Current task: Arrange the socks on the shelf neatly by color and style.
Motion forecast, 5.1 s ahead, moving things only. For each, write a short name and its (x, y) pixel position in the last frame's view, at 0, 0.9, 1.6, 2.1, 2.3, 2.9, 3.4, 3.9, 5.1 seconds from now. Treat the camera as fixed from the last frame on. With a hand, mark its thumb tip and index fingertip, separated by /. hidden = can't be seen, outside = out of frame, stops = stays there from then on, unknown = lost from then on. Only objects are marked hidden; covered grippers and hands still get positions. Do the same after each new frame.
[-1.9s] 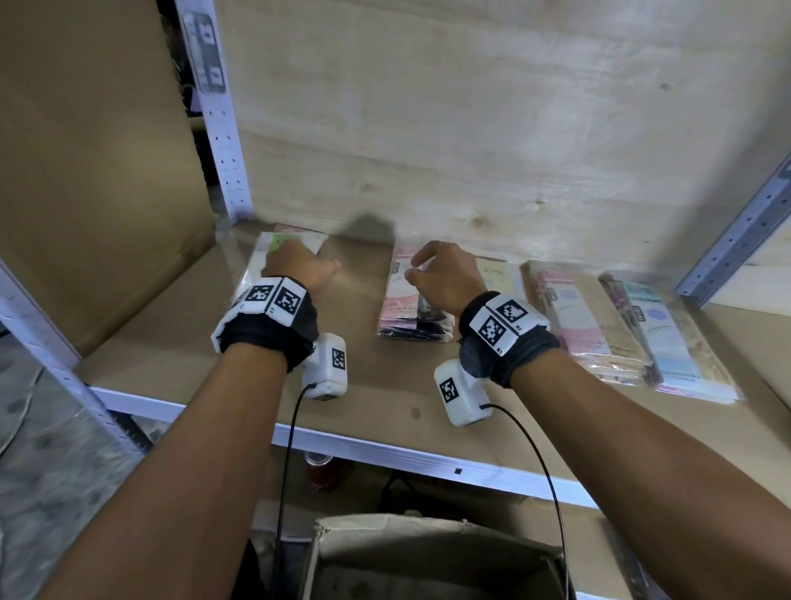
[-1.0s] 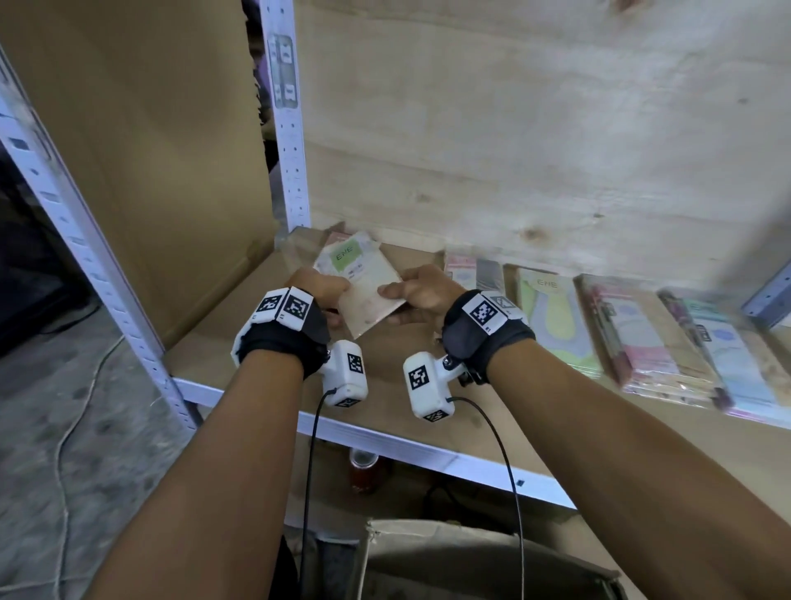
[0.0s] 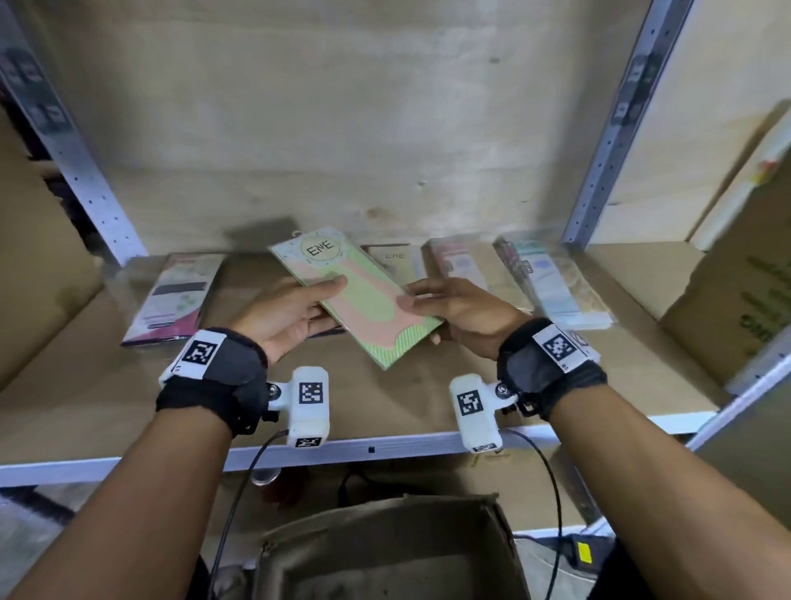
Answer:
green and pink sock packet: (355, 297) (400, 306) (396, 269) (402, 264) (402, 276) (403, 283) (404, 282) (397, 267) (397, 267)
black stocking packet with pink label: (176, 297) (176, 297) (176, 297) (176, 297) (176, 297) (176, 297) (176, 297) (176, 297) (217, 259)
left hand: (345, 282)/(349, 271) (305, 228)/(333, 258) (357, 248)/(367, 270) (392, 281)/(382, 280) (395, 287)/(369, 287) (390, 302)/(367, 288) (394, 304)/(367, 291) (246, 248)/(251, 263) (165, 285)/(184, 238)
right hand: (399, 300)/(396, 301) (431, 298)/(430, 314) (427, 261)/(424, 291) (427, 276)/(432, 283) (425, 296)/(429, 304) (424, 300)/(434, 291) (423, 302)/(432, 288) (384, 275)/(383, 277) (241, 254)/(250, 242)

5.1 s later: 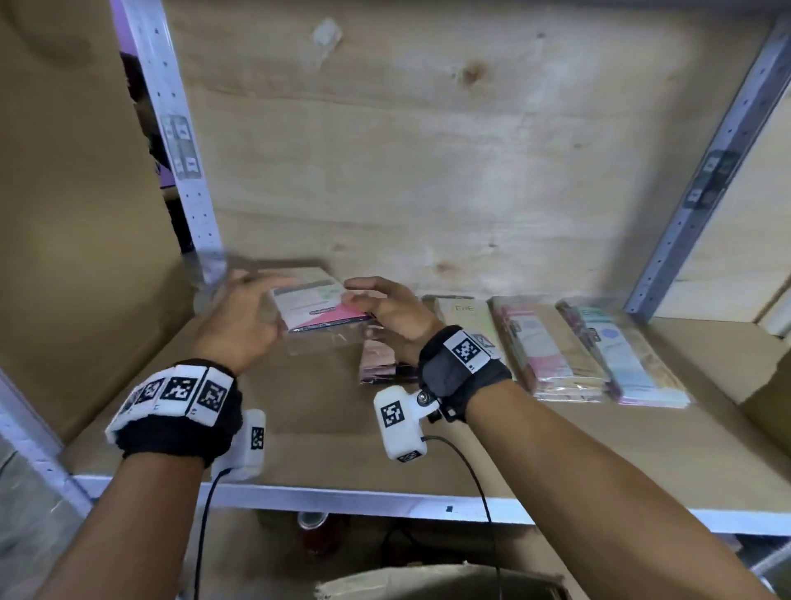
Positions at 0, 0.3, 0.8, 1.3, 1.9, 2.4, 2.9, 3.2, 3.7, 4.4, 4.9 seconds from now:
black stocking packet with pink label: (311, 301) (401, 256) (438, 330) (479, 372) (481, 360) (486, 362) (491, 370) (476, 361) (493, 314) (477, 314) (471, 335)
left hand: (274, 322)/(294, 281) (385, 264)/(370, 259) (436, 295)/(425, 286) (423, 306)/(424, 328) (417, 284)/(430, 315) (426, 286)/(436, 310) (434, 278)/(436, 325) (428, 289)/(442, 313) (484, 304)/(497, 330) (462, 309)/(472, 328) (451, 311)/(459, 330)
right hand: (346, 301)/(349, 289) (451, 239)/(424, 256) (497, 342)/(491, 336) (537, 354)/(545, 376) (531, 327)/(545, 367) (532, 332)/(549, 369) (532, 335)/(552, 373) (524, 332)/(527, 368) (533, 341)/(529, 337) (511, 348)/(493, 344) (505, 342)/(481, 354)

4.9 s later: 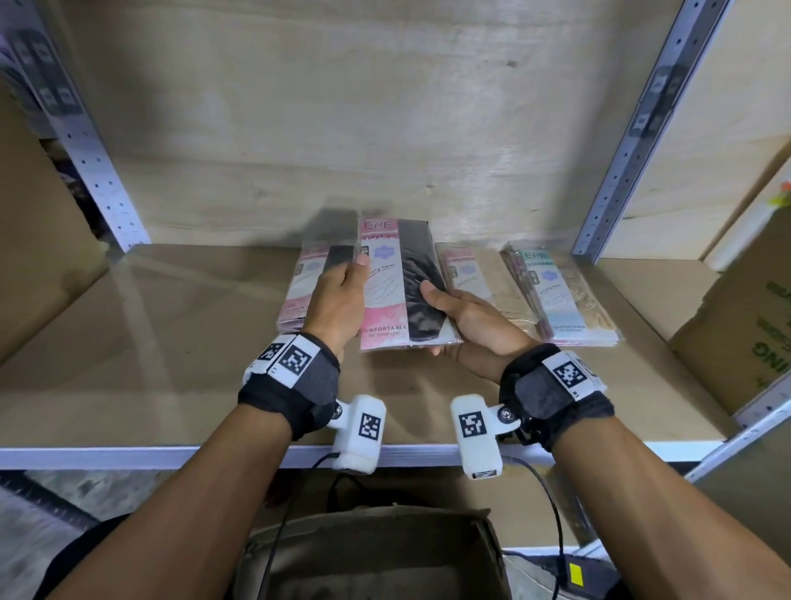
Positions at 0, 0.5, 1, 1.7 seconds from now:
black stocking packet with pink label: (402, 283) (352, 256) (317, 275) (320, 280)
left hand: (364, 255)/(379, 277) (331, 283)/(330, 264) (294, 289)/(287, 287) (297, 293)/(291, 300)
right hand: (420, 286)/(400, 301) (363, 269)/(374, 276) (323, 285)/(346, 282) (329, 287)/(344, 278)

